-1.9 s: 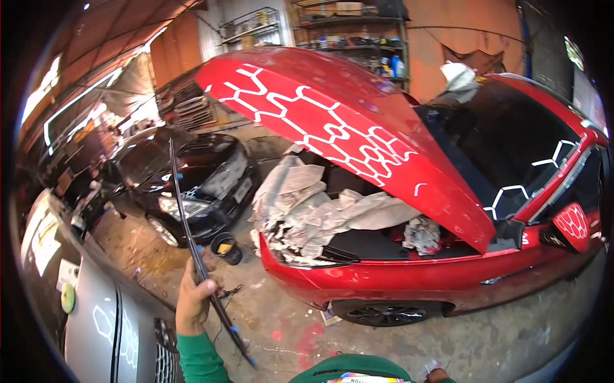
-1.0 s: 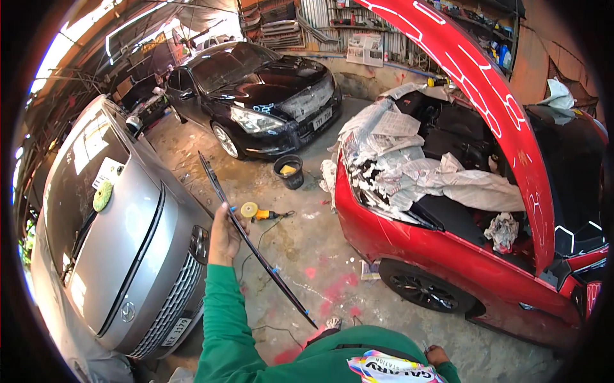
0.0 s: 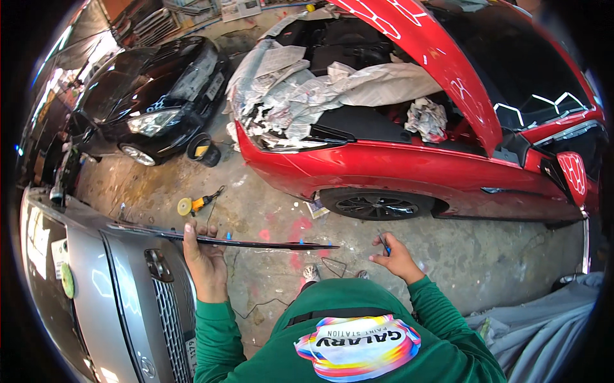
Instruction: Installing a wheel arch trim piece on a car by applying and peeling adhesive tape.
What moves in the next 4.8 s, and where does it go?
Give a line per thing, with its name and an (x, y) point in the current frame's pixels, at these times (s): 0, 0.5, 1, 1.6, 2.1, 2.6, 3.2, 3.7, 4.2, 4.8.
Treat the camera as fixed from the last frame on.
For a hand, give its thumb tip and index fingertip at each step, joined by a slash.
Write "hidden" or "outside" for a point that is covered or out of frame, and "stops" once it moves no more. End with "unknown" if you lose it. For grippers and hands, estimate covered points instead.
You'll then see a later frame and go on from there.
black curved wheel arch trim with red tape: (225, 243) (275, 248) (242, 243) (205, 216) (279, 242) (325, 266) (332, 274) stops
slim silver and blue utility knife: (385, 244) (398, 263) (394, 262) (354, 221) hidden hidden (472, 189) (470, 182) (470, 179) (471, 177)
left hand: (187, 228)/(194, 222) (235, 232)/(251, 229) (218, 230)/(225, 222) (213, 317)/(228, 277) (210, 330)/(248, 292) (240, 337)/(284, 292) (249, 336)/(293, 301) (252, 342)/(298, 298) (254, 338)/(297, 296) (252, 337)/(296, 293)
right hand: (371, 258)/(379, 245) (382, 268)/(389, 256) (385, 266)/(389, 259) (355, 220)/(348, 218) (371, 172)/(358, 166) (415, 219)/(410, 212) (413, 243)/(412, 237) stops

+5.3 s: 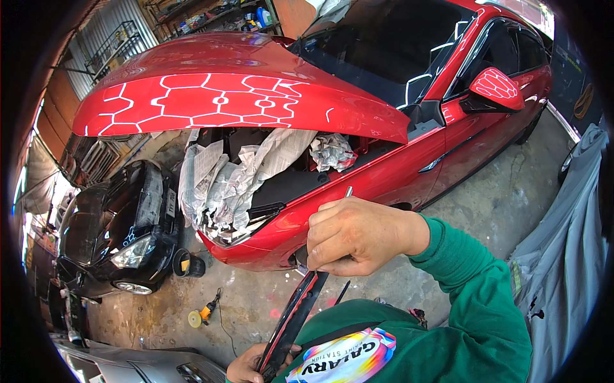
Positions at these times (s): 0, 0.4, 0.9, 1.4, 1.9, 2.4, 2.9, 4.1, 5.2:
black curved wheel arch trim with red tape: (295, 316) (296, 318) (297, 316) (297, 316) (298, 316) (297, 315) (291, 318) (295, 315) (265, 303)
slim silver and blue utility knife: (348, 193) (351, 193) (353, 188) (353, 188) (353, 190) (361, 191) (362, 193) (380, 215) (273, 333)
left hand: outside/(292, 341) outside/(292, 343) (263, 382)/(293, 342) (265, 382)/(295, 343) outside/(294, 342) (264, 378)/(294, 338) (263, 378)/(293, 336) (263, 376)/(298, 342) (266, 352)/(281, 328)
right hand: (328, 269)/(320, 266) (329, 272)/(329, 268) (333, 267)/(346, 259) (333, 264)/(344, 257) (333, 270)/(345, 261) (336, 270)/(339, 261) (328, 271)/(330, 264) (331, 281)/(340, 275) (275, 343)/(271, 330)

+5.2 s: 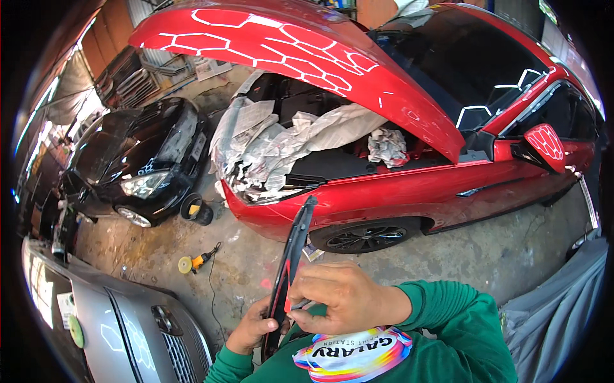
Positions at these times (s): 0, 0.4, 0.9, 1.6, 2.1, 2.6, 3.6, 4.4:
black curved wheel arch trim with red tape: (286, 271) (240, 275) (191, 305) (187, 301) (182, 302) (176, 303) (247, 282) (315, 290)
slim silver and blue utility knife: (301, 304) (252, 344) (301, 283) (330, 280) (321, 254) (360, 169) hidden hidden
left hand: (274, 322)/(290, 301) (256, 312)/(256, 288) (167, 299)/(176, 280) (159, 291)/(169, 278) (156, 292)/(166, 280) (156, 296)/(165, 284) (224, 275)/(238, 268) (280, 275)/(252, 261)
right hand: (299, 316)/(300, 302) (252, 354)/(252, 341) (302, 287)/(299, 282) (330, 285)/(324, 286) (328, 266)/(317, 257) (368, 171)/(364, 169) (320, 317)/(305, 280) (366, 318)/(357, 299)

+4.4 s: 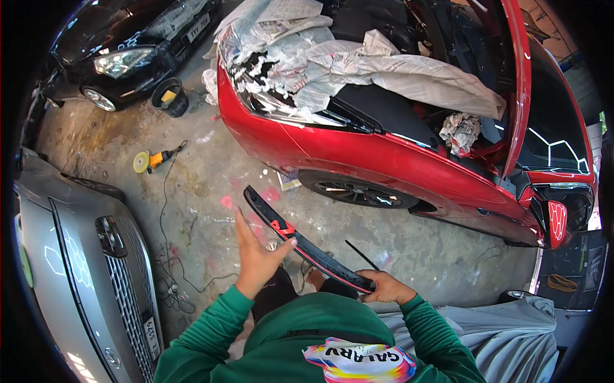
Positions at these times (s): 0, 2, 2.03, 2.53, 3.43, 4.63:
black curved wheel arch trim with red tape: (307, 250) (333, 206) (332, 206) (327, 200) (338, 210) (333, 221)
left hand: (285, 235)/(249, 206) (295, 196)/(280, 182) (296, 195)/(280, 180) (295, 185)/(277, 173) (285, 171)/(278, 170) (287, 162)/(274, 158)
right hand: (360, 300)/(354, 275) (372, 232)/(368, 215) (371, 232)/(367, 214) (363, 230)/(362, 213) (379, 243)/(377, 233) (378, 249)/(375, 233)

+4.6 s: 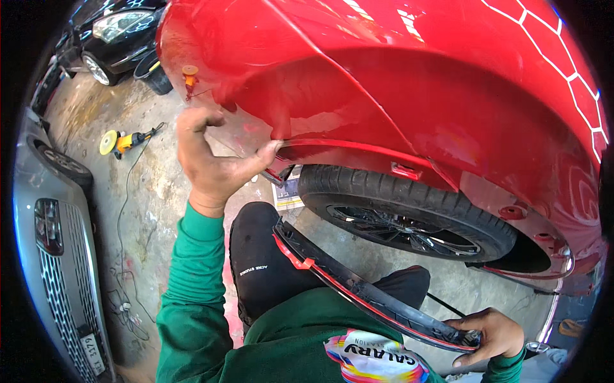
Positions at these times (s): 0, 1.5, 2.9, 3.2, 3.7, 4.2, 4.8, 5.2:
black curved wheel arch trim with red tape: (360, 295) (357, 324) (346, 274) (337, 272) (339, 263) (326, 257) (330, 252) (337, 242)
left hand: (263, 138)/(219, 114) (359, 145)/(284, 35) (264, 187)/(261, 190) (267, 172)/(260, 179) (264, 196)/(262, 191) (285, 205)/(270, 180) (286, 203)/(258, 174) (290, 209)/(286, 195)
right hand: (451, 368)/(447, 329) outside/(448, 342) (437, 355)/(439, 306) (435, 351)/(435, 300) (432, 352)/(436, 303) (402, 348)/(414, 295) (405, 343)/(414, 293) (412, 333)/(423, 285)

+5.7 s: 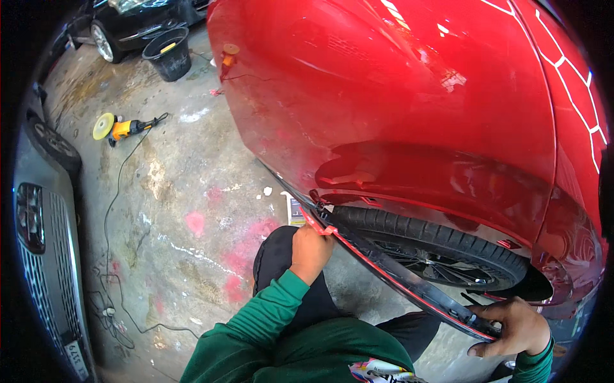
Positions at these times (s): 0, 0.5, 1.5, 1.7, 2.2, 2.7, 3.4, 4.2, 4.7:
black curved wheel arch trim with red tape: (393, 275) (404, 275) (394, 279) (393, 276) (395, 279) (393, 294) (404, 275) (425, 258) (422, 252)
left hand: (329, 232)/(321, 230) (313, 234)/(300, 204) (322, 242)/(311, 215) (327, 235)/(317, 211) (318, 231)/(311, 212) (305, 220)/(302, 214) (322, 217)/(315, 211) (323, 212)/(308, 213) (324, 211)/(312, 210)
right hand: (470, 358)/(473, 317) (481, 357)/(482, 321) (474, 365)/(477, 322) (471, 365)/(475, 320) (473, 360)/(476, 313) (487, 353)/(479, 307) (496, 329)/(484, 300) (525, 315)/(517, 288) (522, 314)/(521, 291)

